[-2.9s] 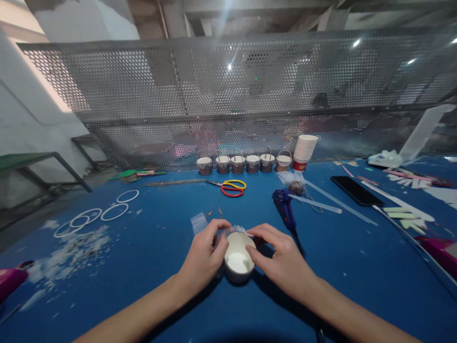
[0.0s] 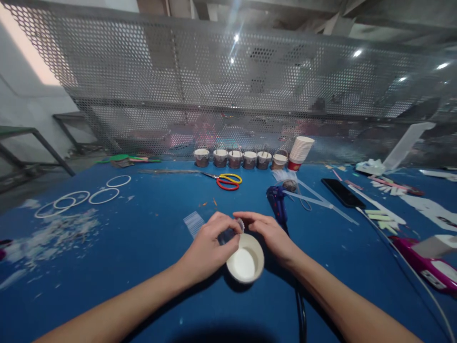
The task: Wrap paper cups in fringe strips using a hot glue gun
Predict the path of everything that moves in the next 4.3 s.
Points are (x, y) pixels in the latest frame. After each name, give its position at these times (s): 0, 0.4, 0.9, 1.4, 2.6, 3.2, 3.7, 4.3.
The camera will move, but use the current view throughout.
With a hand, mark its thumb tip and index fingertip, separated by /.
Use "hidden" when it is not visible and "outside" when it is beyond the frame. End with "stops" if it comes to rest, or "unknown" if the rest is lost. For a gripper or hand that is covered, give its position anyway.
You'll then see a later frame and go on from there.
short paper cup with white interior: (245, 260) (232, 243) (232, 243) (232, 243) (231, 236) stops
pale translucent fringe strip: (227, 233) (227, 235) (215, 223) (212, 223) (191, 229) stops
blue hot glue gun: (277, 202) (277, 202) (277, 202) (276, 197) (266, 242) (265, 245) (263, 249) (262, 253)
left hand: (237, 235)/(241, 240) (236, 234)/(238, 236) (225, 223)/(225, 228) (212, 216)/(216, 214) (235, 264)/(241, 229) (240, 261)/(237, 233) (238, 256)/(233, 236) (238, 255)/(230, 239)
right hand: (251, 230)/(233, 219) (248, 229)/(245, 227) (280, 222)/(283, 229) (271, 201)/(272, 202) (262, 249)/(261, 252) (260, 249)/(261, 254) (259, 252)/(259, 254) (264, 258)/(259, 256)

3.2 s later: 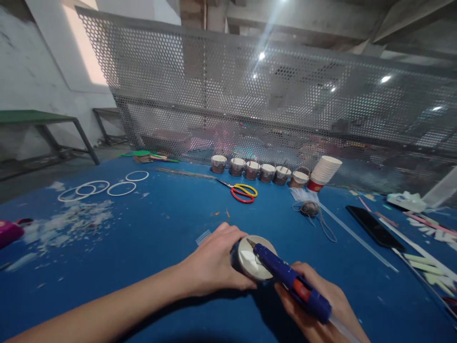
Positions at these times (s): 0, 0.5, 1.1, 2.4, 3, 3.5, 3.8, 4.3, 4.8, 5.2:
pale translucent fringe strip: (204, 237) (204, 237) (204, 237) (204, 237) (204, 237) (204, 237) (204, 237) (204, 237) (204, 237) (221, 262)
blue hot glue gun: (289, 278) (288, 283) (285, 288) (286, 288) (286, 289) (285, 287) (284, 296) (318, 225) (292, 232) (298, 236)
left hand: (254, 290)/(252, 254) (252, 283)/(247, 256) (253, 282)/(244, 260) (252, 283)/(246, 260) (251, 280)/(246, 258) (252, 283)/(249, 257) (248, 282)/(246, 264) (247, 277)/(248, 241) (251, 281)/(250, 240) (249, 265)/(244, 221)
right hand: (281, 281)/(281, 286) (281, 286)/(280, 287) (285, 293)/(278, 289) (291, 296)/(284, 289) (292, 295)/(284, 291) (290, 293)/(283, 291) (287, 299)/(279, 298) (308, 230)/(304, 247) (291, 240)/(290, 237) (309, 283)/(307, 282)

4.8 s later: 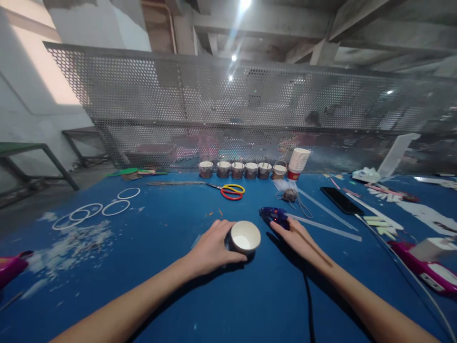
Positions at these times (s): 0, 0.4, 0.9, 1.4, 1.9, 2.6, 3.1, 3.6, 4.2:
short paper cup with white interior: (245, 238) (242, 237) (242, 248) (255, 242) (237, 264) stops
pale translucent fringe strip: (198, 242) (219, 252) (203, 228) (178, 218) (192, 238) (225, 234) (220, 237) (220, 232) (221, 240)
left hand: (245, 262)/(241, 230) (241, 248)/(234, 215) (187, 197)/(199, 183) (151, 176)/(150, 151) (199, 220)/(223, 192) (225, 237)/(241, 208) (227, 223)/(224, 225) (230, 230)/(230, 224) (225, 237)/(229, 241)
right hand: (275, 223)/(275, 222) (286, 249)/(286, 251) (255, 239)/(249, 237) (269, 236)/(258, 233) (241, 227)/(235, 222) (237, 227)/(234, 227) (237, 227)/(234, 226) (238, 228)/(233, 229) (240, 235)/(235, 239)

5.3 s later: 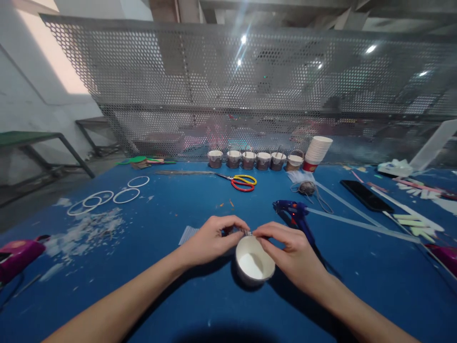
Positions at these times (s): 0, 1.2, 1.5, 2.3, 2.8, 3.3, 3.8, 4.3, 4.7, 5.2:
short paper cup with white interior: (254, 260) (255, 261) (256, 262) (257, 264) stops
pale translucent fringe strip: (228, 232) (232, 239) (232, 240) (235, 244) (236, 244) (240, 246) (239, 245) (240, 245) (234, 249) (229, 245)
left hand: (243, 233)/(250, 236) (248, 242)/(249, 244) (248, 243)/(249, 246) (247, 247)/(249, 250) (245, 248)/(249, 248) (244, 250)/(246, 244) (243, 252)/(247, 245) (248, 250)/(249, 245) (248, 236)/(243, 235) (224, 250)/(229, 249)
right hand: (259, 239)/(250, 242) (258, 238)/(253, 245) (258, 239)/(251, 244) (255, 237)/(250, 246) (257, 239)/(249, 245) (254, 243)/(248, 245) (267, 239)/(257, 235) (259, 243)/(255, 251) (268, 235)/(264, 240) (272, 250)/(262, 238)

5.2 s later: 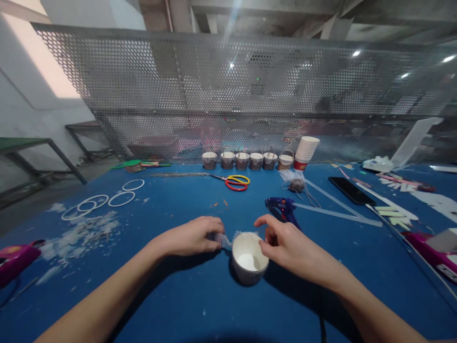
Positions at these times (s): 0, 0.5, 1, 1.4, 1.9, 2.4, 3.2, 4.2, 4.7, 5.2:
short paper cup with white interior: (250, 257) (250, 260) (250, 257) (250, 258) (251, 258) (251, 258) (251, 245) (248, 239) stops
pale translucent fringe strip: (223, 241) (227, 231) (225, 234) (226, 228) (227, 232) (227, 234) (231, 235) (229, 260) (227, 261) (229, 227)
left hand: (218, 246)/(223, 245) (217, 225)/(215, 220) (221, 243)/(233, 231) (231, 228)/(231, 233) (239, 241)/(241, 236) (236, 236)/(243, 242) (247, 283)/(258, 260) (230, 242)/(237, 225) (229, 229)/(236, 219) (228, 214)/(236, 223)
right hand: (262, 243)/(252, 233) (254, 239)/(249, 234) (254, 236)/(246, 240) (256, 238)/(246, 240) (256, 238)/(246, 241) (257, 239)/(243, 237) (264, 228)/(251, 230) (258, 225)/(253, 226) (272, 222)/(265, 223) (285, 217)/(287, 219)

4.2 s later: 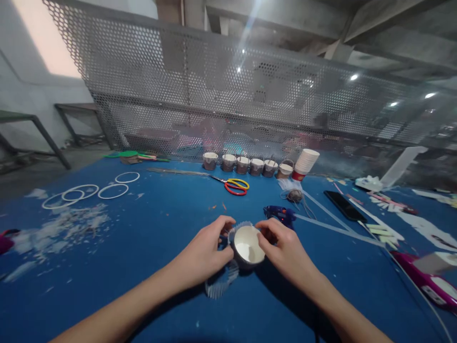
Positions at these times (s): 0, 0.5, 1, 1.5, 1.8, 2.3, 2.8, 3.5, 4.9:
pale translucent fringe strip: (227, 267) (225, 268) (230, 232) (230, 227) (233, 227) (234, 232) stops
blue hot glue gun: (281, 214) (281, 214) (287, 218) (287, 214) (302, 245) (277, 270) stops
left hand: (230, 248)/(238, 230) (230, 234)/(236, 224) (230, 219)/(237, 229) (236, 229)/(239, 219) (238, 231)/(240, 219) (243, 234)/(246, 230) (244, 237)/(247, 234) stops
right hand: (260, 233)/(254, 233) (276, 231)/(268, 232) (285, 226)/(286, 229) (280, 219)/(279, 225) (288, 250)/(286, 249) (281, 276)/(275, 278) (278, 271)/(273, 277) (280, 269)/(275, 277) (283, 272)/(280, 284)

